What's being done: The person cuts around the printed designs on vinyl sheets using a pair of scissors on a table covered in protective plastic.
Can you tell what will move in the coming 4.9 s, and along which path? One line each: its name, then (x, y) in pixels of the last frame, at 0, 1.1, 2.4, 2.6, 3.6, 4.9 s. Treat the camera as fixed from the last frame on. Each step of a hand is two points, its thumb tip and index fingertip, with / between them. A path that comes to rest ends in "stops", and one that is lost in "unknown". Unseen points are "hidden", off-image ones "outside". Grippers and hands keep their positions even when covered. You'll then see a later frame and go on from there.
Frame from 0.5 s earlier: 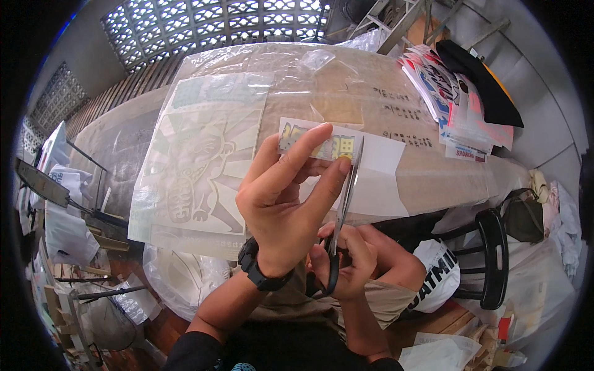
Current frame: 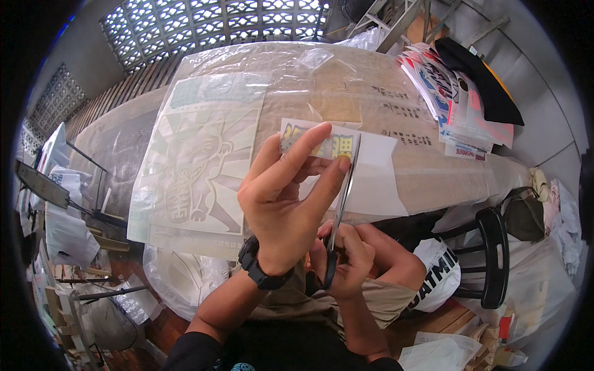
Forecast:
black-handled scissors: (339, 220) (386, 163) (335, 231) (336, 230) (345, 211) (437, 174)
small sticker with yellow characters: (320, 143) (322, 187) (339, 141) (340, 142) (350, 148) (319, 191)
left hand: (338, 167)/(324, 124) (313, 208)/(306, 97) (331, 187)/(329, 126) (332, 189)/(330, 128) (339, 195)/(342, 136) (310, 180)/(331, 181)
right hand: (305, 241)/(318, 230) (341, 191)/(357, 165) (301, 250)/(316, 234) (302, 250)/(316, 234) (309, 237)/(322, 225) (434, 186)/(442, 174)

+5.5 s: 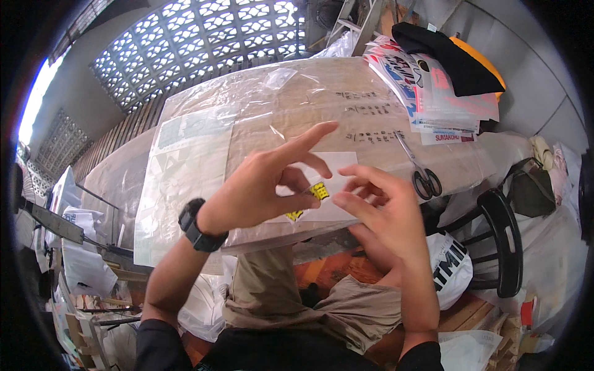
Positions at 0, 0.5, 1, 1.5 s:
small sticker with yellow characters: (308, 200) (369, 166) (416, 195) (371, 191)
white vinyl offcut sheet: (320, 185) (310, 190) (151, 169) hidden
left hand: (314, 200)/(330, 126) (318, 209)/(319, 168) (131, 163)/(148, 155) (195, 286)/(178, 291)
right hand: (346, 191)/(345, 180) (388, 168)/(390, 164) (434, 205)/(437, 193) (388, 197)/(391, 189)

